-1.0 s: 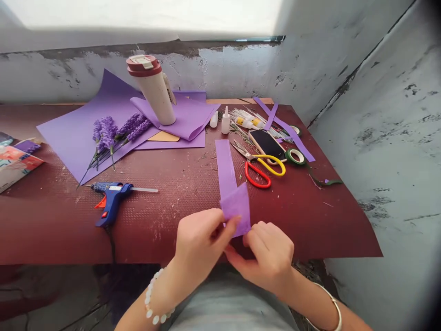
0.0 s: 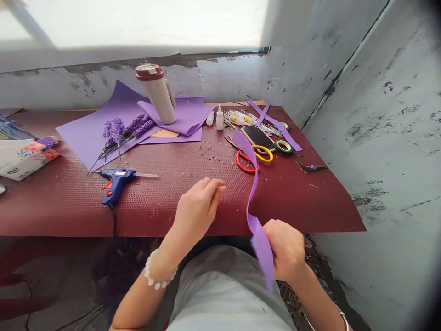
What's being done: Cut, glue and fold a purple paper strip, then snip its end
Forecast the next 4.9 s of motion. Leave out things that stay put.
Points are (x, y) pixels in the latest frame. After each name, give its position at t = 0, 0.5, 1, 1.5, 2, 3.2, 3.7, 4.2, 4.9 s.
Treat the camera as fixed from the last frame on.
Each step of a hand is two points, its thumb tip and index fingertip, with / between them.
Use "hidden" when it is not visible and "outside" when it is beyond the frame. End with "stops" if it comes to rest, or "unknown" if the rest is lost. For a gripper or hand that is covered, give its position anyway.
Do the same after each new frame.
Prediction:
wide purple paper strip: (250, 210) (240, 224) (252, 195) (258, 176) (264, 191) (254, 194) (261, 193) (266, 192) (262, 195)
left hand: (223, 187)/(225, 187) (232, 178)/(233, 170) (189, 171)/(182, 170) (191, 177)/(181, 176) (200, 198)/(196, 203) (200, 199)/(195, 205) (199, 196)/(200, 203) (208, 198)/(214, 194) (210, 216)/(210, 204)
right hand: (264, 240)/(260, 249) (253, 256)/(248, 263) (292, 221)/(284, 223) (323, 179)/(321, 186) (318, 192)/(337, 192) (259, 177)/(260, 183) (346, 139)/(333, 135) (213, 209)/(196, 206) (213, 212)/(213, 218)

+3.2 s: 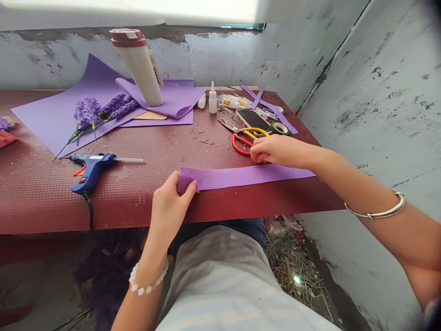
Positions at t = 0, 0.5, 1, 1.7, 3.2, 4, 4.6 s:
wide purple paper strip: (254, 175) (262, 173) (270, 167) (266, 168) (264, 185) (255, 196) (259, 184)
left hand: (194, 183)/(189, 189) (193, 179)/(194, 186) (204, 178)/(210, 175) (208, 197)/(207, 184) (190, 209)/(203, 201) (199, 214)/(218, 208) (192, 195)/(198, 188)
right hand: (258, 158)/(259, 164) (348, 113)/(334, 111) (210, 190)/(191, 185) (211, 192)/(211, 198) (226, 243)/(221, 246) (207, 190)/(218, 200) (271, 163)/(272, 179)

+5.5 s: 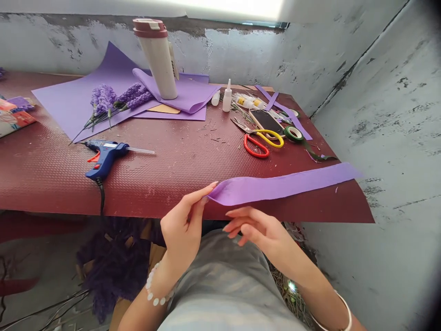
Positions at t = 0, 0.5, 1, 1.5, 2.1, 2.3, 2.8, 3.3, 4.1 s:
wide purple paper strip: (283, 187) (282, 192) (280, 181) (283, 174) (277, 174) (277, 177) (275, 190) (276, 195) (283, 185)
left hand: (204, 198)/(213, 187) (207, 205)/(220, 193) (207, 183)/(208, 179) (210, 185)/(212, 184) (232, 199)/(220, 183) (226, 192)/(221, 179) (220, 194)/(220, 190) (222, 201)/(221, 191) (219, 204)/(225, 199)
right hand: (241, 225)/(228, 221) (239, 199)/(227, 212) (226, 173)/(222, 171) (236, 173)/(234, 171) (232, 178)/(234, 177) (231, 181)/(234, 180) (239, 183)/(237, 185) (228, 194)/(227, 192) (254, 192)/(251, 224)

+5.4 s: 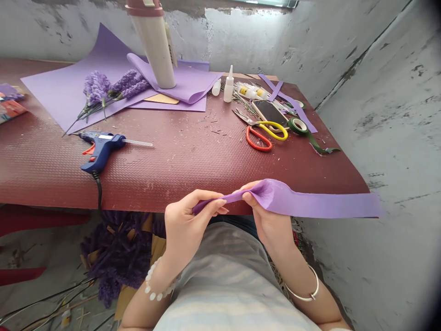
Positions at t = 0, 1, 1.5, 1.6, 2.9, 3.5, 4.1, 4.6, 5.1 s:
wide purple paper strip: (281, 200) (284, 198) (283, 199) (279, 192) (275, 168) (275, 170) (275, 168) (277, 168) (278, 167)
left hand: (222, 198)/(223, 199) (228, 206)/(217, 172) (220, 194)/(225, 197) (215, 191)/(220, 193) (212, 177)/(213, 182) (218, 171)/(218, 176) (212, 170)/(215, 174) (297, 240)/(295, 222) (299, 225)/(302, 230)
right hand: (241, 190)/(245, 189) (245, 186)/(249, 189) (240, 189)/(242, 191) (243, 189)/(248, 182) (293, 161)/(301, 178) (248, 178)/(252, 180) (238, 177)/(238, 178) stops

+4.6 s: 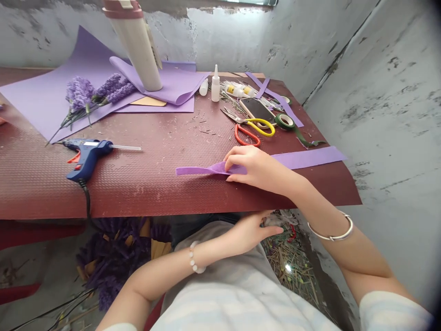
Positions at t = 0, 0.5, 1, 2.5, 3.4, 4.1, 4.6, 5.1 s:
wide purple paper strip: (265, 163) (266, 161) (267, 161) (266, 162) (269, 163) (274, 167) (273, 166) (254, 159)
left hand: (289, 231)/(287, 214) (291, 216)/(294, 222) (253, 232)/(249, 235) (194, 173)/(177, 139) (208, 168)/(209, 148) (207, 180)/(202, 152) (221, 182)/(221, 181) (213, 174)/(217, 179)
right hand: (228, 177)/(228, 176) (229, 176)/(228, 174) (229, 177)/(228, 175) (228, 177)/(228, 174) (229, 172)/(229, 172) (227, 166)/(227, 175) (226, 172)/(226, 180) (226, 195)/(226, 197)

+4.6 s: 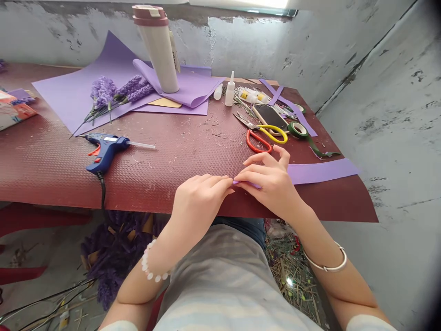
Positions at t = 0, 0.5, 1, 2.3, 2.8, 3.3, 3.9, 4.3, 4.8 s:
wide purple paper strip: (284, 175) (265, 167) (267, 188) (268, 189) (254, 182) (253, 183) stops
left hand: (231, 187)/(230, 186) (223, 179)/(226, 184) (228, 195)/(228, 199) (234, 196)/(233, 190) (215, 184)/(214, 184) (212, 183)/(211, 185) stops
right hand: (236, 177)/(235, 185) (235, 201)/(235, 203) (236, 194)/(236, 191) (243, 191)/(249, 189) unknown

